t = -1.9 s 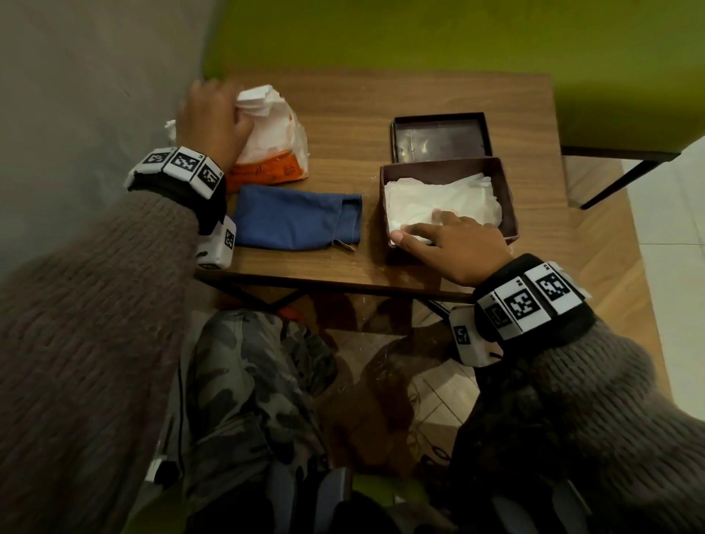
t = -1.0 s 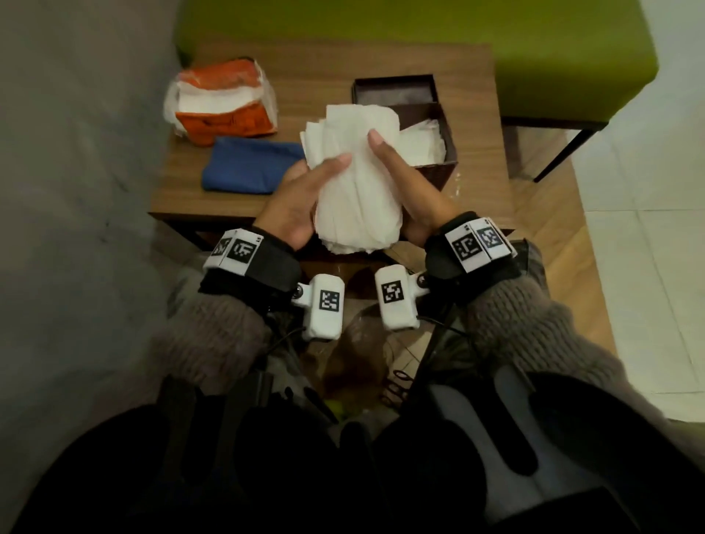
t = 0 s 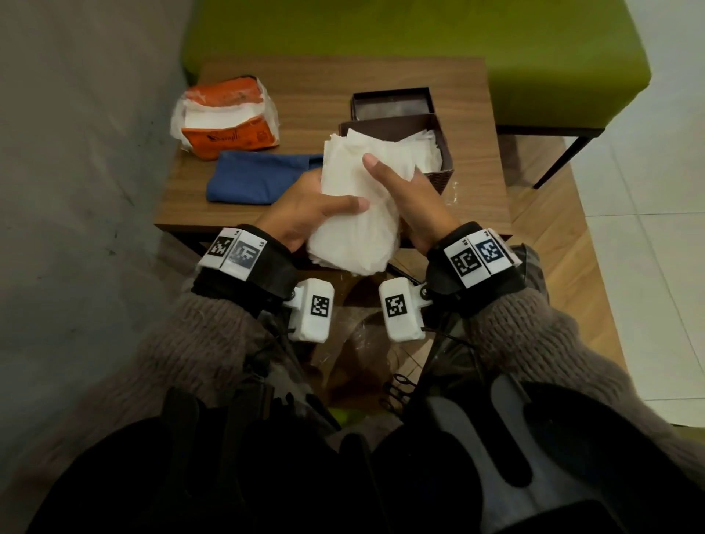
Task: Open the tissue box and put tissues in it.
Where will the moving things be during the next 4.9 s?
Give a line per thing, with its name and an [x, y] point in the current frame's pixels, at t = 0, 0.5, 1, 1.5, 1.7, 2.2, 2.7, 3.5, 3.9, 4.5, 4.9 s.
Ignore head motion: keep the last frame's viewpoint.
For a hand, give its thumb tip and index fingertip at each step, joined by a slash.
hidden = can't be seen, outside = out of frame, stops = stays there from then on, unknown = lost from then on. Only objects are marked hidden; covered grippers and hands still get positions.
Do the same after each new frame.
stack of white tissues: [357, 204] [359, 175] [357, 186] [395, 130] [395, 148] [390, 149] [394, 153] stops
stack of white tissues: [222, 116] [222, 116] [222, 116] [222, 116] [222, 116] [222, 116] [222, 116] [222, 116] [241, 101] [227, 60] [262, 75]
orange plastic tissue pack: [226, 118] [226, 118] [226, 118] [226, 118] [226, 118] [226, 118] [226, 118] [229, 117] [228, 117] [239, 108] [243, 113]
left hand: [369, 202]/[366, 175] [302, 153]/[318, 154] [329, 178]/[319, 161] [360, 121]/[343, 101] [368, 139]/[361, 124] [370, 157]/[364, 167] [230, 126]/[230, 108] [235, 141]/[233, 123] [257, 113]/[249, 96] [221, 67]/[224, 63] [252, 76]/[250, 63]
right hand: [363, 156]/[366, 154] [383, 172]/[380, 161] [385, 174]/[380, 164] [428, 117]/[435, 117] [434, 134]/[440, 127] [390, 159]/[393, 158] [389, 166]/[391, 173] [389, 165]/[390, 170] [387, 164]/[389, 171] [388, 163]/[391, 160] [383, 161]/[387, 152]

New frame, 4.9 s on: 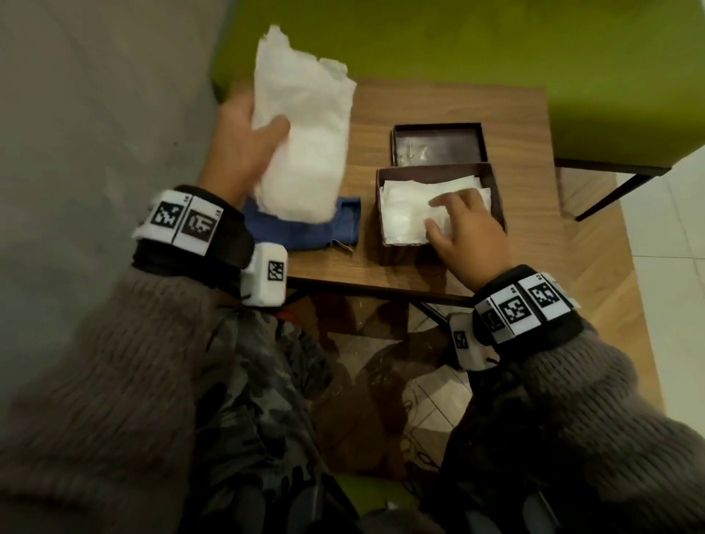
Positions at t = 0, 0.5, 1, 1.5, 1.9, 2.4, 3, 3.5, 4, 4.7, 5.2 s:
dark brown box lid: [438, 145] [438, 145] [438, 145] [438, 145] [438, 145] [438, 145] [438, 145] [438, 145] [438, 145] [427, 132] [438, 107]
stack of white tissues: [301, 132] [398, 306] [417, 362] [410, 366] [411, 372] [416, 321] [458, 203] [457, 212] [455, 207] [460, 213] [460, 213]
left hand: [287, 123]/[285, 104] [361, 226]/[384, 226] [399, 267]/[403, 251] [413, 285]/[405, 255] [390, 282]/[376, 245] [365, 256]/[374, 238] [397, 180]/[382, 188] [411, 205]/[403, 194] [406, 191]/[412, 195] [382, 161]/[389, 156] [401, 98]/[395, 78]
right hand: [429, 219]/[432, 205] [413, 250]/[408, 234] [441, 250]/[424, 242] [410, 256]/[436, 224] [424, 269]/[433, 255] [434, 259]/[430, 242] [485, 188]/[493, 195] [461, 208]/[470, 175] [432, 213]/[437, 199] [424, 250]/[428, 209] [450, 141]/[490, 70]

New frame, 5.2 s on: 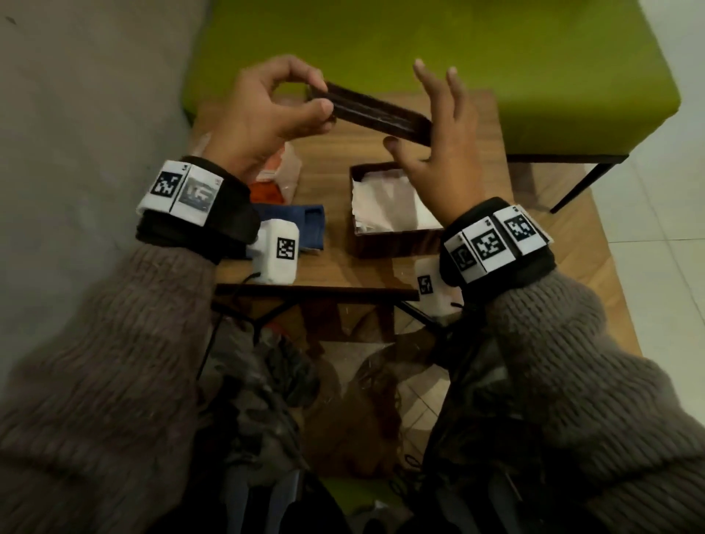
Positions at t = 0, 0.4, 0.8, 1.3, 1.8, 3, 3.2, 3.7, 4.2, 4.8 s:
brown woven tissue box: [401, 210] [401, 210] [401, 210] [401, 210] [401, 210] [400, 202] [395, 196] [388, 169] [387, 185] [389, 186]
dark brown box lid: [372, 113] [398, 166] [401, 194] [403, 193] [409, 185] [401, 194] [397, 190] hidden hidden hidden
white tissue sheet: hidden hidden hidden hidden hidden hidden hidden [391, 153] [390, 174] [390, 174]
left hand: [332, 108]/[322, 91] [349, 129]/[345, 120] [351, 166]/[354, 182] [350, 161]/[350, 170] [355, 154]/[343, 152] [345, 153]/[348, 192] [348, 143]/[349, 182] [345, 191]/[332, 146] [359, 178]/[357, 176] [380, 166]/[384, 161]
right hand: [387, 143]/[414, 77] [432, 120]/[471, 100] [443, 171]/[450, 171] [450, 156]/[452, 171] [454, 150]/[464, 153] [456, 158]/[457, 191] [433, 137]/[432, 183] [408, 202]/[452, 165] [380, 212]/[423, 153] [367, 222]/[409, 142]

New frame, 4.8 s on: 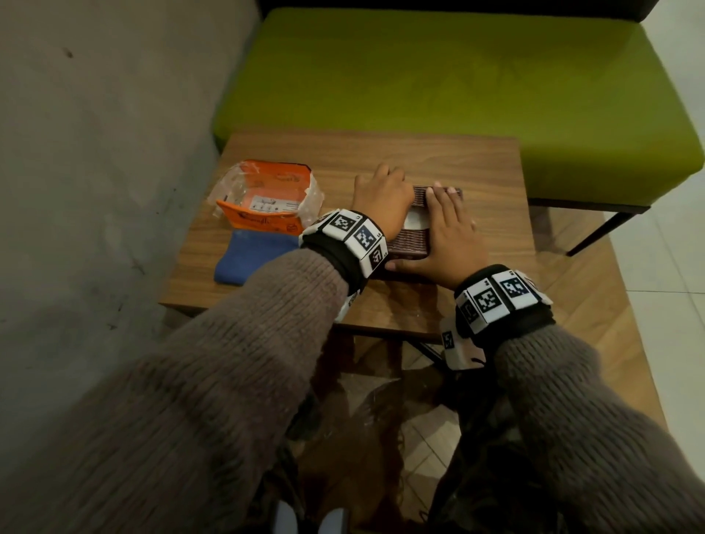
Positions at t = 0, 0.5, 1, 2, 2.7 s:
left hand: [402, 209]/[406, 204] [410, 218]/[413, 212] [413, 223]/[407, 210] [407, 202]/[405, 201] [371, 259]/[385, 232]
right hand: [386, 264]/[433, 188] [386, 264]/[432, 187] [391, 251]/[440, 187] [398, 252]/[443, 187] [419, 269]/[424, 242]

